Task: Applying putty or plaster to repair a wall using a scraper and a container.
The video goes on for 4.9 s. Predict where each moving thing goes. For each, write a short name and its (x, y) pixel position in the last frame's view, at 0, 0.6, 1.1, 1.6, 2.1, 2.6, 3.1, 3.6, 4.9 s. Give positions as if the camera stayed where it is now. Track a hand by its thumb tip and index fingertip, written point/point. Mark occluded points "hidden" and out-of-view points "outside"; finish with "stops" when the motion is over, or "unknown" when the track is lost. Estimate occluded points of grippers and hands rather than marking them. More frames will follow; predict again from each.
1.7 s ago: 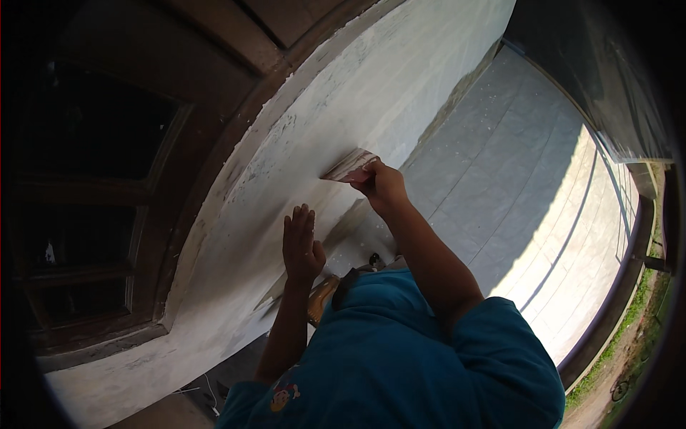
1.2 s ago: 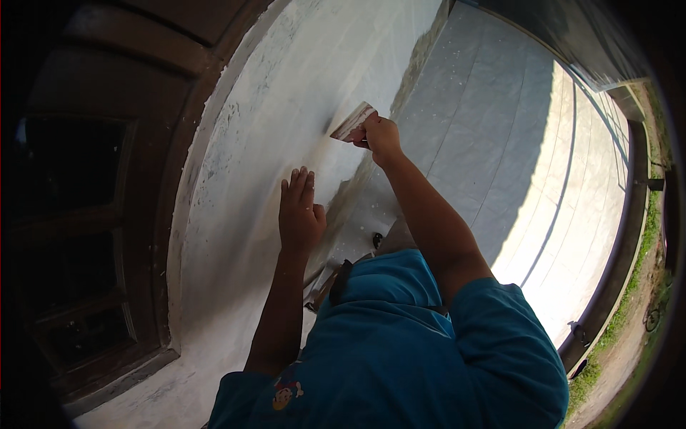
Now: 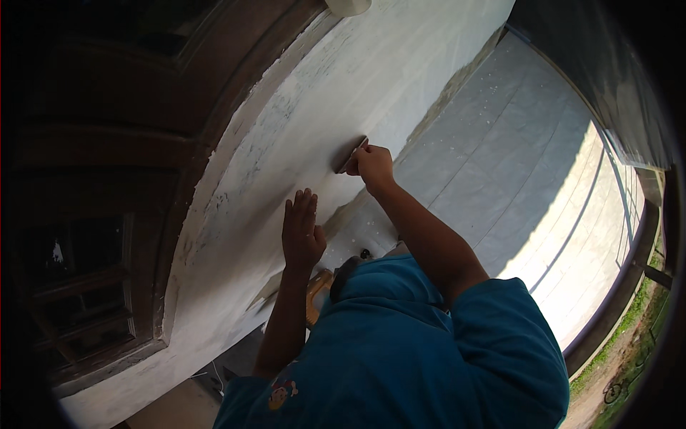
red putty scraper: (353, 156) (363, 170) (377, 173) (357, 175) (373, 168) (389, 165) (381, 135) (355, 198) (358, 346)
left hand: (309, 225)/(315, 195) (309, 222)/(313, 193) (314, 219)/(315, 191) (312, 219)/(315, 192) (310, 222)/(313, 197) (311, 222)/(314, 199) (313, 238)/(317, 215) (300, 290)/(299, 272) (298, 377)/(303, 361)
right hand: (360, 156)/(356, 158) (372, 171)/(365, 172) (380, 173)/(373, 174) (365, 178)/(360, 178) (382, 169)/(378, 168) (395, 171)/(391, 167) (383, 151)/(379, 143) (364, 214)/(361, 207) (368, 355)/(368, 346)

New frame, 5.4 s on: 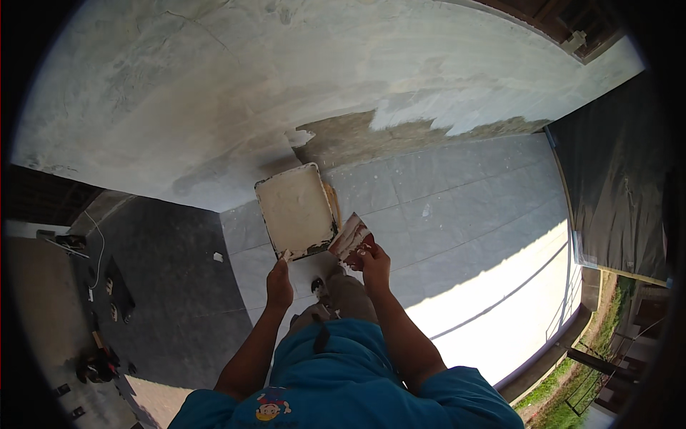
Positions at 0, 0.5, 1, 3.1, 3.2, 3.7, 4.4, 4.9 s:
red putty scraper: (353, 241) (316, 222) (291, 227) (317, 212) (331, 198) (381, 149) (370, 133) (379, 140)
left hand: (282, 260)/(289, 254) (267, 238)/(277, 237) (259, 226)/(268, 232) (264, 203)/(269, 200) (274, 176)/(279, 162) (344, 107)/(357, 88) (357, 96)/(363, 73) (358, 96)/(362, 74)
right hand: (364, 250)/(362, 245) (326, 223)/(329, 222) (300, 224)/(303, 223) (321, 221)/(321, 215) (334, 208)/(335, 203) (379, 157)/(380, 153) (370, 142)/(375, 137) (374, 145)/(378, 140)

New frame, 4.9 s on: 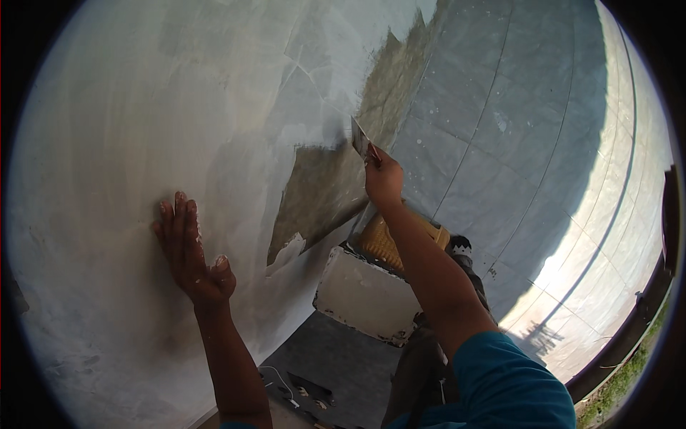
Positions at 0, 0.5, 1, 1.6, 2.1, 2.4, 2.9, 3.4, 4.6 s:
red putty scraper: (362, 142) (326, 108) (377, 128) (361, 116) (335, 127) (368, 114) (324, 135) (360, 131) (303, 108)
left hand: (216, 253)/(189, 201) (221, 236)/(194, 193) (314, 195)/(294, 158) (330, 190)/(328, 158) (313, 193)/(309, 159) unknown
right hand: (364, 158)/(363, 143) (343, 135)/(343, 114) (384, 142)/(383, 130) (364, 140)/(366, 123) (337, 148)/(342, 130) (371, 133)/(372, 121) (339, 154)/(339, 134) (363, 146)/(360, 129) (331, 132)/(320, 102)

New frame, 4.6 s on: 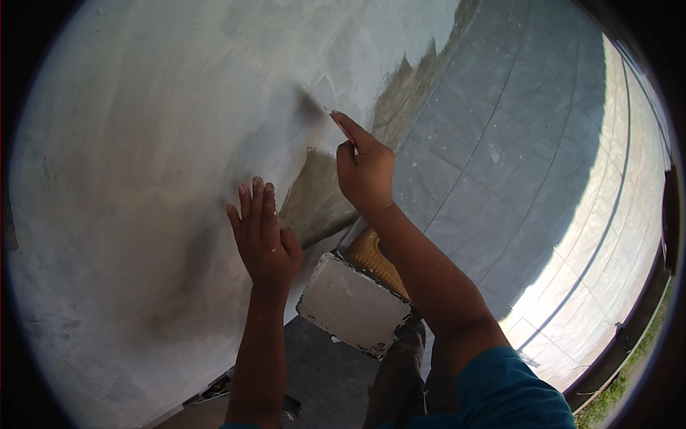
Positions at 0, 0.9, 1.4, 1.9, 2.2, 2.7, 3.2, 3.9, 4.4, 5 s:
red putty scraper: (328, 112) (379, 50) (356, 33) (347, 58) (331, 201) (371, 314) (361, 322) (369, 319) (361, 318) (359, 311)
left hand: (276, 228)/(271, 185) (258, 236)/(251, 190) (263, 246)/(253, 206) (266, 253)/(258, 213) (291, 279)/(283, 245) (339, 336)/(336, 329) (351, 331)/(357, 325) stops
right hand: (350, 137)/(344, 109) (385, 86)/(373, 60) (387, 53)/(365, 37) (380, 76)/(357, 57) (355, 214)/(342, 201) (378, 314)/(382, 306) (367, 315)/(368, 309) (373, 313)/(376, 305) (366, 316)/(369, 308) (364, 306)/(368, 297)

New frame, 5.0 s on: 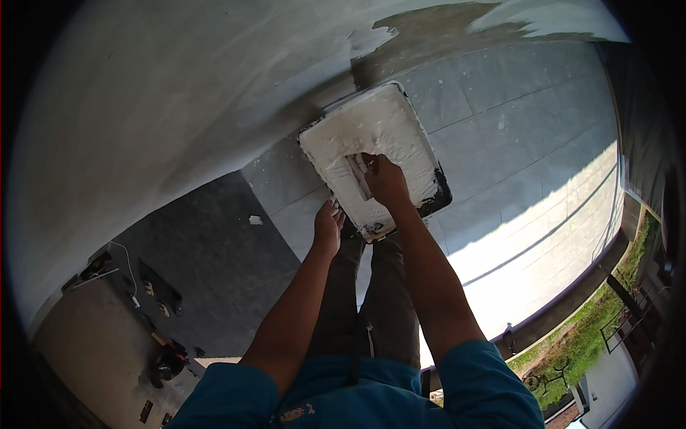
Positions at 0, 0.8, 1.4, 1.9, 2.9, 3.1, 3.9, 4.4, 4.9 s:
red putty scraper: (361, 175) (378, 158) (397, 165) (396, 166) (391, 173) (375, 196) (383, 177) (359, 178) (382, 156)
right hand: (376, 169)/(379, 162) (387, 159)/(390, 156) (404, 166)/(403, 174) (409, 168)/(407, 176) (402, 169)/(401, 177) (387, 186)/(393, 191) (394, 171)/(397, 178) (369, 176)/(376, 172) (390, 167)/(389, 159)

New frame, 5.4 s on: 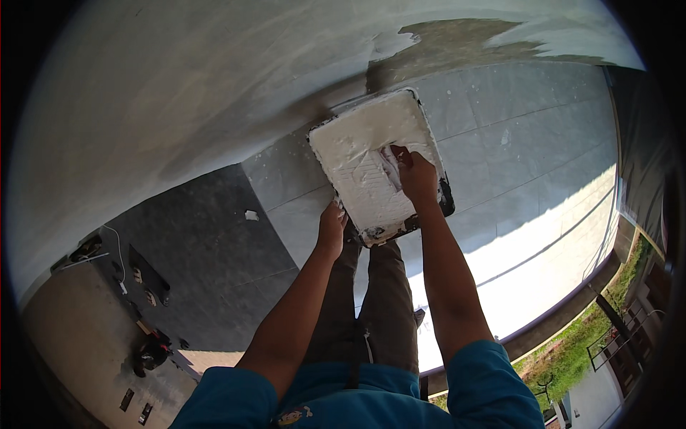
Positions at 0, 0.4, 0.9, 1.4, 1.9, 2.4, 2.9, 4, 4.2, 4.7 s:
red putty scraper: (393, 165) (362, 184) (410, 143) (359, 181) (378, 180) (390, 194) (370, 174) (371, 189) (408, 169) (363, 193)
right hand: (401, 164)/(407, 163) (372, 196)/(369, 188) (415, 148)/(420, 150) (373, 186)/(376, 180) (386, 177)/(393, 184) (399, 186)/(404, 195) (383, 167)/(387, 176) (393, 183)/(401, 184) (415, 167)/(423, 167) (377, 206)/(378, 203)

